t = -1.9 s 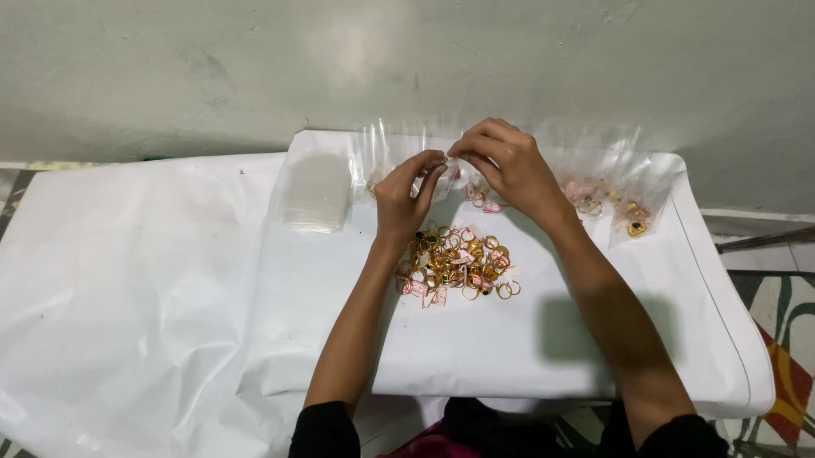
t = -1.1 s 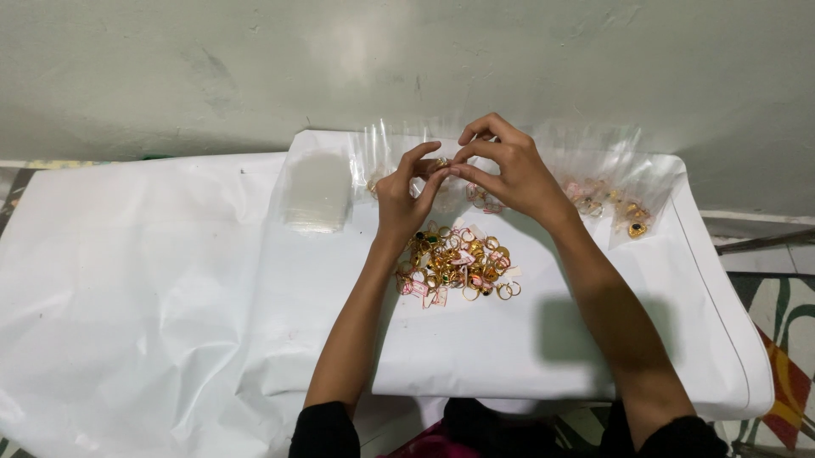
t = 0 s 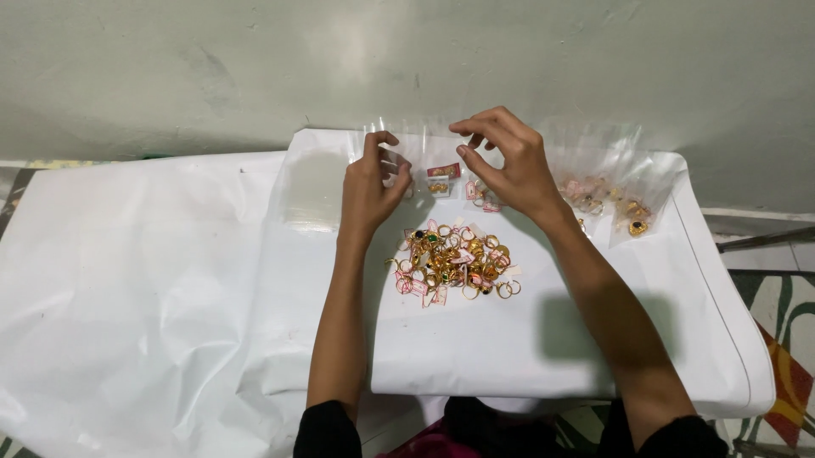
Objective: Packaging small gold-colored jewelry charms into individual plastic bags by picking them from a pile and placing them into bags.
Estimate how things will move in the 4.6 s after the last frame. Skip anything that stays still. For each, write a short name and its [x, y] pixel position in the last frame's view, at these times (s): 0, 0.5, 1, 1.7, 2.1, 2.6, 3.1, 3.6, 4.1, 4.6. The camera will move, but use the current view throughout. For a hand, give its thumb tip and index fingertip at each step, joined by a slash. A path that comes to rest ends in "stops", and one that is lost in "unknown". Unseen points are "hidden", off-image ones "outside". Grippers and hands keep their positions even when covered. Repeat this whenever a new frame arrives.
clear plastic bag: hidden hidden hidden [314, 174] [333, 144] [426, 146] [425, 148] [425, 149] [415, 149] [407, 156]
gold ring: hidden hidden hidden [418, 234] [415, 218] [436, 166] [434, 163] [444, 164] [444, 161] [445, 156]
left hand: [406, 170]/[392, 146] [386, 176]/[370, 134] [337, 192]/[326, 165] [316, 163]/[319, 147] [328, 136]/[329, 119] [427, 168]/[420, 152] [431, 164]/[431, 154] [423, 160]/[425, 153] [417, 154]/[419, 139] [407, 151]/[386, 131]
right hand: [460, 145]/[454, 128] [454, 153]/[448, 136] [413, 228]/[401, 214] [421, 235]/[417, 231] [417, 222]/[404, 214] [441, 166]/[439, 145] [442, 159]/[438, 144] [446, 159]/[440, 151] [432, 170]/[443, 148] [436, 164]/[443, 148]

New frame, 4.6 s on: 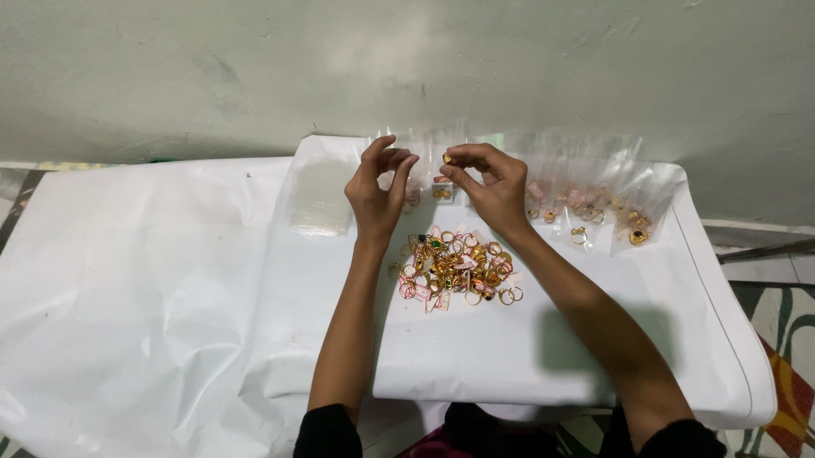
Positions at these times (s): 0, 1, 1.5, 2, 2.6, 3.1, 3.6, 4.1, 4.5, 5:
clear plastic bag: [411, 159] [422, 172] [425, 181] [432, 185] [431, 185] [436, 177] [433, 179] [400, 162] [404, 173] [403, 176]
gold ring: [448, 159] [440, 158] [434, 164] [437, 166] [435, 175] [441, 164] [436, 174] [397, 161] hidden hidden
left hand: [411, 154]/[390, 134] [427, 166]/[425, 147] [435, 175]/[432, 163] [442, 188]/[444, 167] [441, 184]/[436, 162] [431, 176]/[425, 149] [436, 182]/[427, 153] [405, 158]/[383, 134] [415, 183]/[400, 156] [409, 177]/[379, 138]
right hand: [440, 167]/[447, 151] [446, 159]/[445, 156] [440, 168]/[441, 164] [450, 162]/[449, 157] [444, 169]/[445, 166] [466, 147]/[460, 160] [456, 162]/[451, 173] [451, 168]/[452, 162] [441, 241]/[435, 230] [431, 244]/[426, 235]

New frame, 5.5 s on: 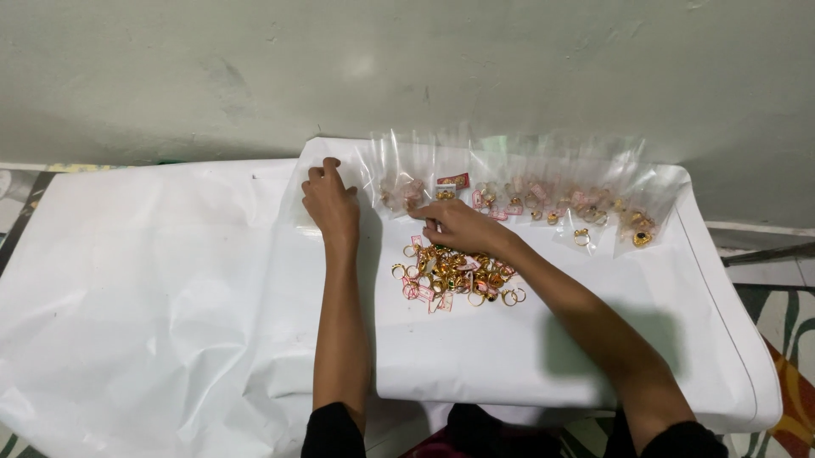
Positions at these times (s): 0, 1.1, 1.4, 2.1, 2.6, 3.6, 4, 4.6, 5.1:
clear plastic bag: [326, 191] [438, 143] [436, 146] [435, 145] [436, 148] [415, 159] [411, 160] [429, 171] [432, 178]
gold ring with dark stone: [430, 225] [447, 162] [445, 165] [444, 163] [444, 167] [449, 156] stops
left hand: [350, 193]/[335, 167] [443, 170]/[445, 155] [442, 168]/[441, 158] [440, 166]/[443, 156] [443, 168]/[445, 159] [414, 155]/[409, 145] [417, 158]/[382, 133] [443, 172]/[428, 144] [444, 171]/[441, 160]
right hand: [427, 229]/[415, 217] [454, 163]/[451, 153] [454, 164]/[451, 156] [454, 158]/[448, 155] [449, 163]/[444, 158] [454, 158]/[450, 149] [452, 165]/[451, 150] [453, 164]/[452, 156] [460, 160]/[456, 154]

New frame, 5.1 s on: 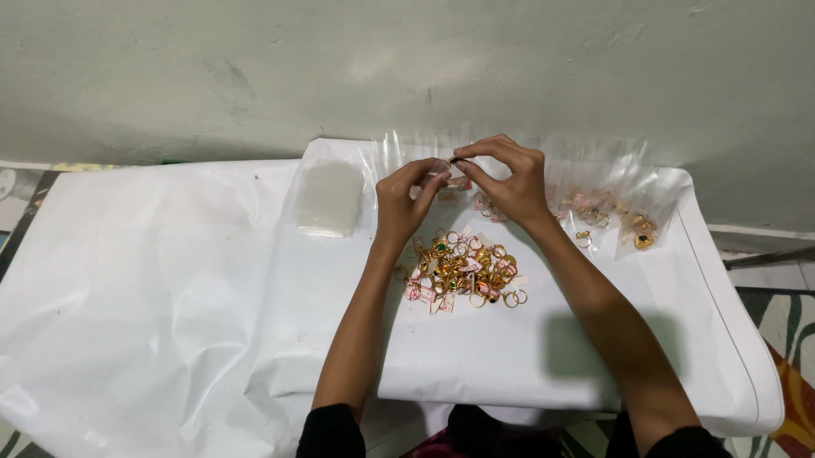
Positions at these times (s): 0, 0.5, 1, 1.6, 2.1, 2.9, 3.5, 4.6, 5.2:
clear plastic bag: [436, 181] [443, 197] [447, 198] [448, 190] [448, 185] [450, 173] [539, 166] [518, 196] [504, 180]
gold ring with dark stone: [453, 160] [457, 170] [457, 179] [452, 172] [449, 181] [462, 180] [533, 175] [508, 214] [504, 209]
left hand: [448, 173]/[445, 162] [449, 177]/[449, 170] [460, 191]/[454, 171] [453, 185]/[439, 178] [457, 196]/[443, 170] [459, 189]/[437, 153] [429, 157]/[411, 139] [430, 162]/[426, 151] [384, 154]/[363, 151]
right hand: [463, 163]/[459, 156] [463, 163]/[460, 159] [465, 166]/[465, 166] [467, 157]/[468, 169] [458, 170]/[458, 172] [463, 170]/[466, 142] [564, 150]/[562, 148] [531, 201]/[539, 177] [498, 223]/[493, 210]

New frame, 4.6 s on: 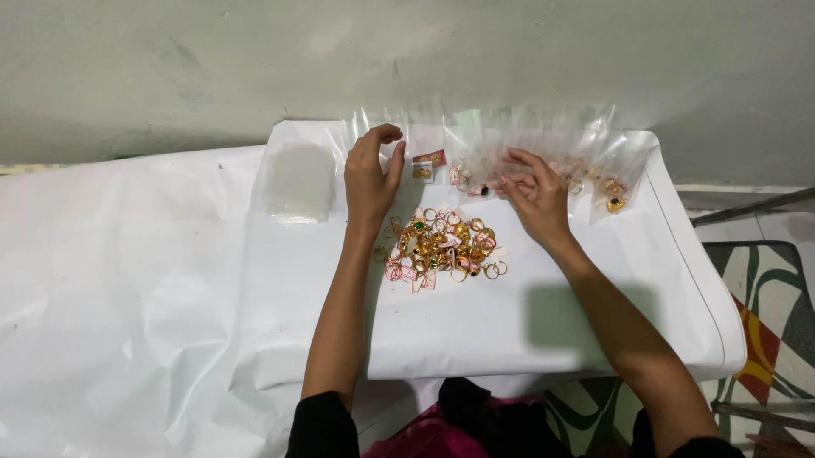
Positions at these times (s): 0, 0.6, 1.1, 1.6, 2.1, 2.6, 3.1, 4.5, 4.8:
clear plastic bag: [493, 172] [478, 157] stops
clear plastic bag: hidden hidden hidden hidden [296, 162] [340, 119] [380, 121] [392, 131] [394, 132]
left hand: [402, 142]/[397, 130] [353, 136]/[331, 134] [385, 183]/[370, 114] [317, 158]/[278, 130] [286, 154]/[288, 146] [325, 129]/[333, 108] [380, 131]/[379, 119] stops
right hand: [506, 177]/[512, 152] [475, 201]/[469, 188] [455, 233]/[443, 201] [444, 245]/[426, 220] [461, 225]/[452, 206] [469, 204]/[464, 197] [474, 199]/[474, 196] [462, 219]/[456, 211] [461, 228]/[458, 222]

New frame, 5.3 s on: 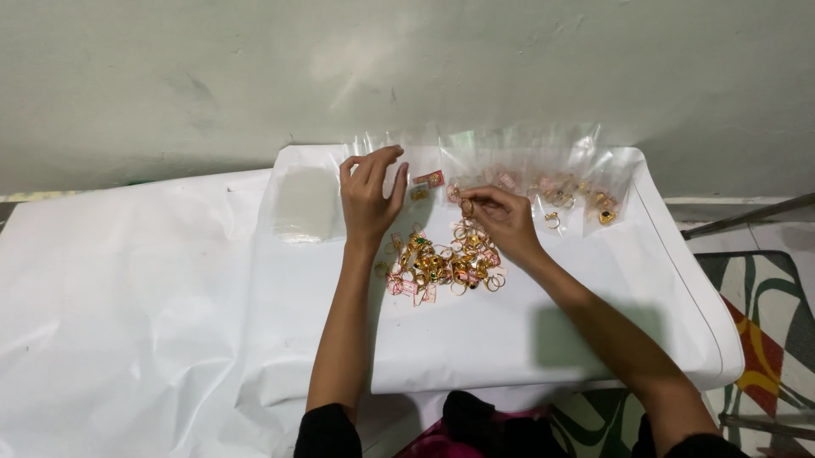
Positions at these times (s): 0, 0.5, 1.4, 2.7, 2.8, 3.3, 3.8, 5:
wide gold ring: [466, 206] [437, 168] [431, 167] [422, 161] [419, 165] [427, 158] [427, 156] [426, 162]
left hand: [405, 159]/[403, 149] [442, 187]/[433, 163] [433, 176]/[428, 168] [417, 163]/[416, 151] [417, 165]/[414, 155] [401, 161]/[407, 151] [401, 157]/[384, 150] [427, 170]/[408, 152]
right hand: [468, 208]/[463, 197] [443, 167]/[444, 162] [439, 165]/[432, 161] [432, 169]/[430, 156] [427, 173]/[425, 161] [436, 163]/[434, 151] [438, 160]/[434, 148] [433, 160]/[428, 155]

